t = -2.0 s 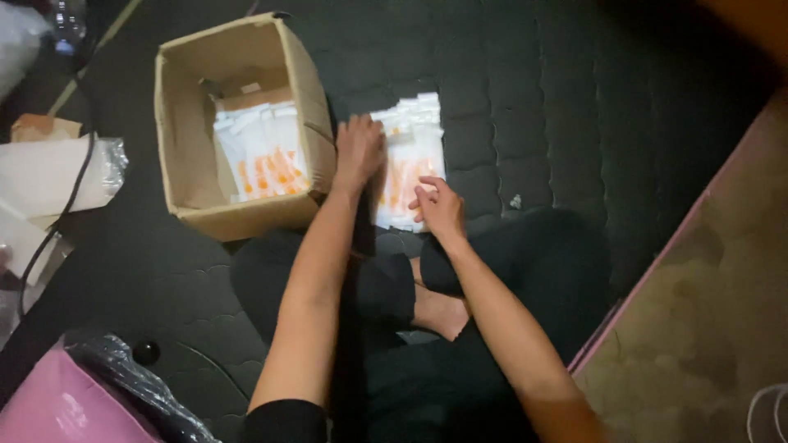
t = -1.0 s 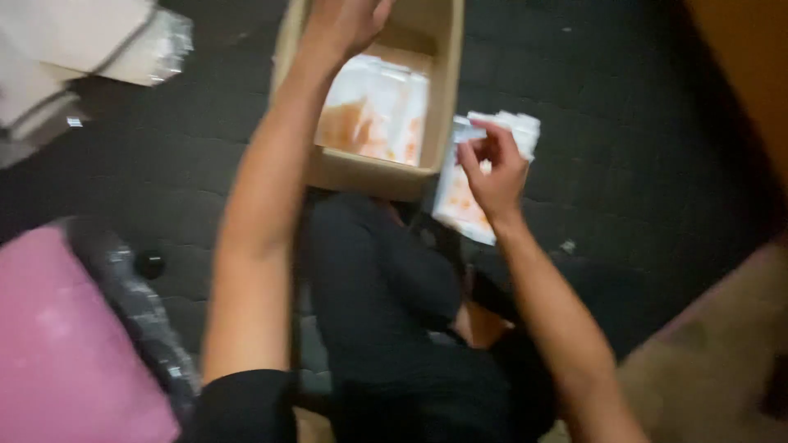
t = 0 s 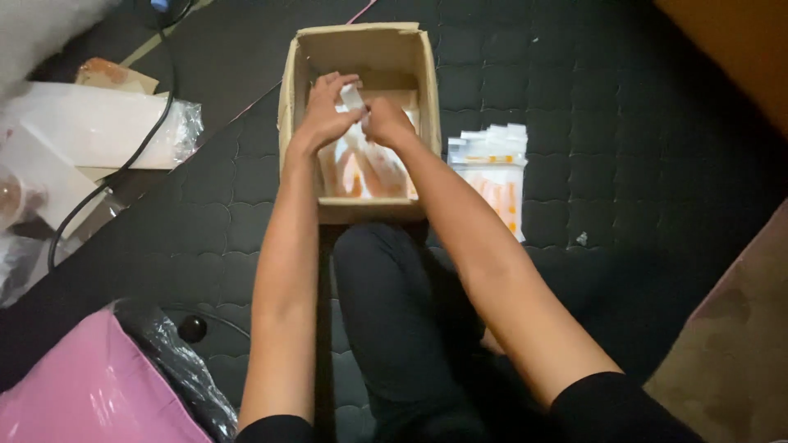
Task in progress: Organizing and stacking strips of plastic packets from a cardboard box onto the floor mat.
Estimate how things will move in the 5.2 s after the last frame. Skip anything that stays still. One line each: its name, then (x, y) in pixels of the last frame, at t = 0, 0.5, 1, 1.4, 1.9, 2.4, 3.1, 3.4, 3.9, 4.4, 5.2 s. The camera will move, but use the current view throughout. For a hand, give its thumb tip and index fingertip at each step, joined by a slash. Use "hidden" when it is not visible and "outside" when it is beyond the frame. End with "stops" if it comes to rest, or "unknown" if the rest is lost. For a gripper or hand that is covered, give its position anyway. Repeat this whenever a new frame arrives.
translucent plastic packet strip with orange print: (372, 150) (419, 195) (473, 236) (482, 237) (490, 230) (483, 231) (519, 237) (486, 250) (479, 243) stops
left hand: (358, 112)/(355, 78) (422, 179)/(414, 178) (467, 230)/(465, 228) (447, 228)/(446, 224) (447, 224)/(445, 221) (442, 225)/(440, 222) (488, 245)/(482, 228) (498, 200)/(493, 198) (491, 187)/(488, 186) stops
right hand: (368, 124)/(363, 122) (439, 201)/(449, 205) (481, 242)/(482, 246) (499, 239)/(501, 238) (550, 239)/(549, 232) (542, 235)/(541, 228) (519, 204)/(519, 197) (495, 208)/(503, 187) (468, 273)/(470, 269) (467, 289)/(467, 284) (467, 289)/(466, 285)

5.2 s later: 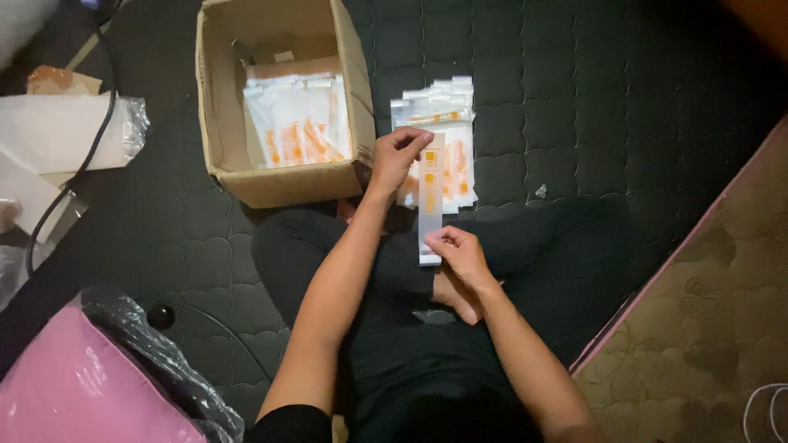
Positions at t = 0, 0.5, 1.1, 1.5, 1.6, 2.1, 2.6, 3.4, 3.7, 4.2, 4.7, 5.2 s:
translucent plastic packet strip with orange print: (431, 198) (454, 187) (453, 184) (458, 171) (460, 172) (460, 172) (460, 173) (448, 192) (440, 189) stops
left hand: (433, 137)/(430, 135) (405, 162)/(405, 160) (408, 177)/(411, 178) (397, 175)/(398, 175) (397, 174)/(398, 176) (398, 174)/(399, 175) (398, 174)/(399, 176) (437, 179)/(436, 169) (441, 151)/(441, 155) (434, 130)/(434, 129) stops
right hand: (427, 242)/(426, 238) (498, 197)/(506, 183) (433, 177)/(435, 182) (498, 168)/(502, 169) (502, 168)/(506, 169) (503, 168)/(506, 169) (503, 169)/(506, 171) (439, 171)/(445, 166) (437, 168)/(440, 163) (439, 234)/(435, 236) (439, 245)/(433, 247) (438, 249)/(434, 246)

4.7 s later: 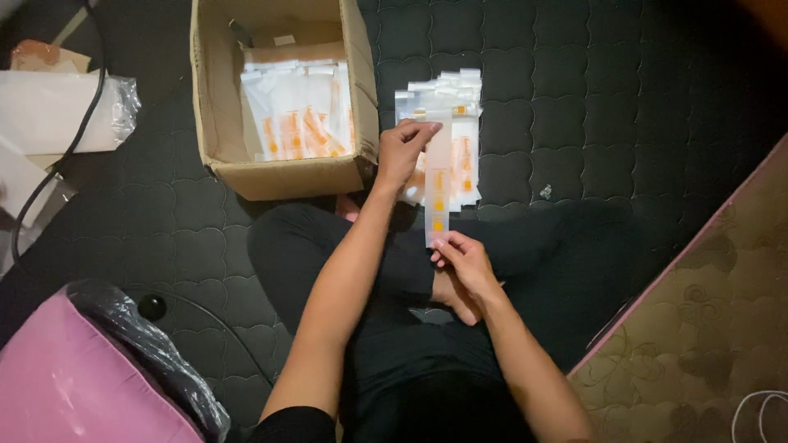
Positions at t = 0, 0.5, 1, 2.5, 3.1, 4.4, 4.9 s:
translucent plastic packet strip with orange print: (438, 180) (436, 183) (443, 190) (440, 193) (438, 194) (455, 174) (471, 168)
left hand: (439, 128)/(437, 126) (437, 130)/(435, 129) (440, 150)/(439, 155) (446, 134)/(446, 137) (446, 134)/(446, 138) (420, 171)/(421, 168) (407, 167)/(408, 167)
right hand: (437, 243)/(431, 244) (435, 246)/(431, 243) (439, 241)/(440, 234) (442, 238)/(427, 238) (441, 240)/(426, 242) (433, 170)/(434, 176) (508, 167)/(509, 172)

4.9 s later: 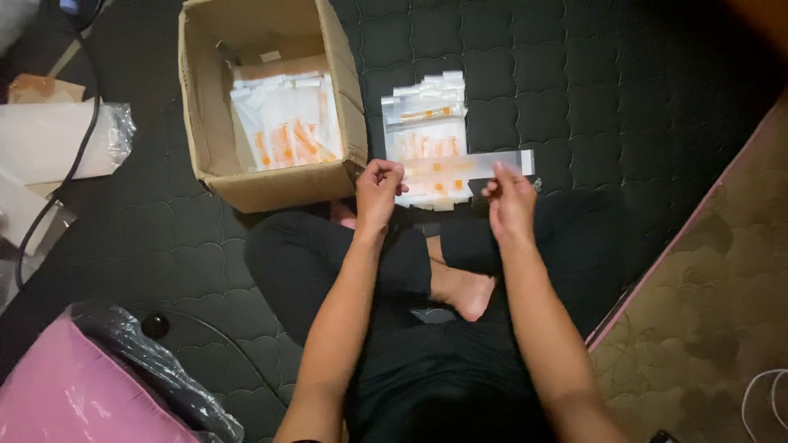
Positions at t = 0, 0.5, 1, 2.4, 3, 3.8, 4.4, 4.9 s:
translucent plastic packet strip with orange print: (463, 167) (462, 166) (461, 167) (434, 183) (424, 182) (425, 186) (424, 184) (456, 171)
left hand: (401, 170)/(401, 170) (399, 171)/(398, 170) (398, 173)/(397, 171) (435, 128)/(435, 128) (428, 133)/(427, 132) (428, 132)/(427, 131) (421, 128)/(420, 131) (403, 159)/(400, 162)
right hand: (498, 165)/(500, 170) (507, 162)/(508, 167) (505, 163)/(507, 167) (433, 192)/(435, 193) (421, 239)/(424, 234) (420, 238)/(422, 234) (430, 232)/(431, 231) (508, 180)/(498, 180)

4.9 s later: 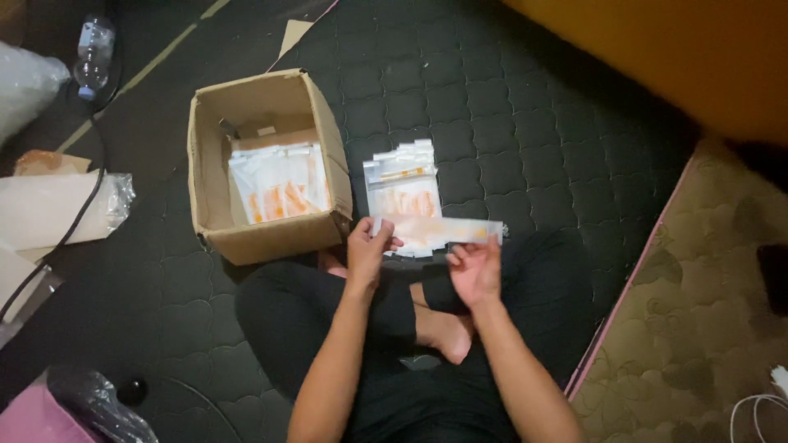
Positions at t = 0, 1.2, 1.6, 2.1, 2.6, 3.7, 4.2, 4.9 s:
translucent plastic packet strip with orange print: (437, 231) (424, 233) (423, 234) (425, 236) (441, 237) (424, 259) (424, 258) (420, 263)
left hand: (390, 222)/(388, 226) (380, 239)/(378, 238) (379, 239)/(376, 239) (382, 243)/(380, 242) (419, 269)/(423, 247) (418, 204)/(414, 206) (418, 203)/(415, 205) (416, 214)/(413, 216)
right hand: (483, 237)/(475, 238) (472, 226)/(474, 231) (471, 227)/(472, 231) (473, 227)/(475, 231) (453, 219)/(456, 219) (427, 297)/(425, 292) (427, 298)/(424, 293) (422, 301)/(426, 302)

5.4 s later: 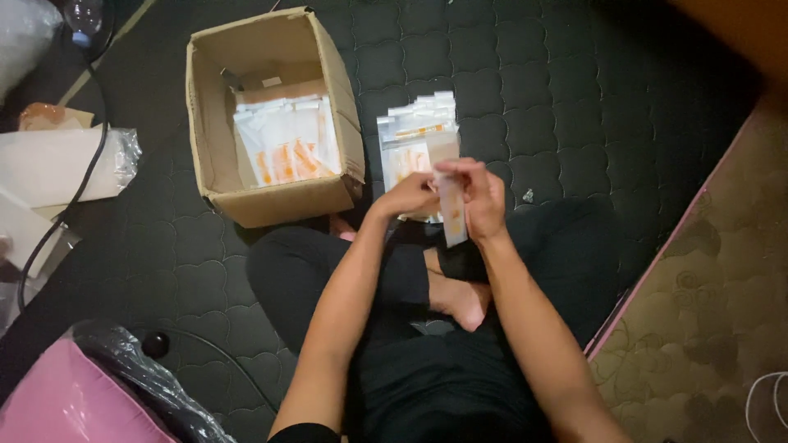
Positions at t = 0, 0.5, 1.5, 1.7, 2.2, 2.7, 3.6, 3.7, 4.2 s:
translucent plastic packet strip with orange print: (451, 206) (435, 195) (430, 196) (430, 196) (434, 202) (456, 182) (441, 179) (441, 179) (437, 187)
left hand: (438, 196)/(444, 188) (433, 144)/(439, 151) (427, 148)/(438, 153) (428, 148)/(439, 153) (428, 147)/(436, 153) (410, 175)/(411, 175) (398, 177)/(397, 178) (399, 178)/(397, 179) (394, 186)/(392, 187)
right hand: (472, 163)/(439, 171) (433, 187)/(425, 184) (435, 251)/(425, 249) (435, 252)/(425, 249) (443, 249)/(438, 249) (499, 190)/(514, 186) (494, 169)/(494, 172) (494, 170)/(493, 171) (489, 175)/(488, 177)

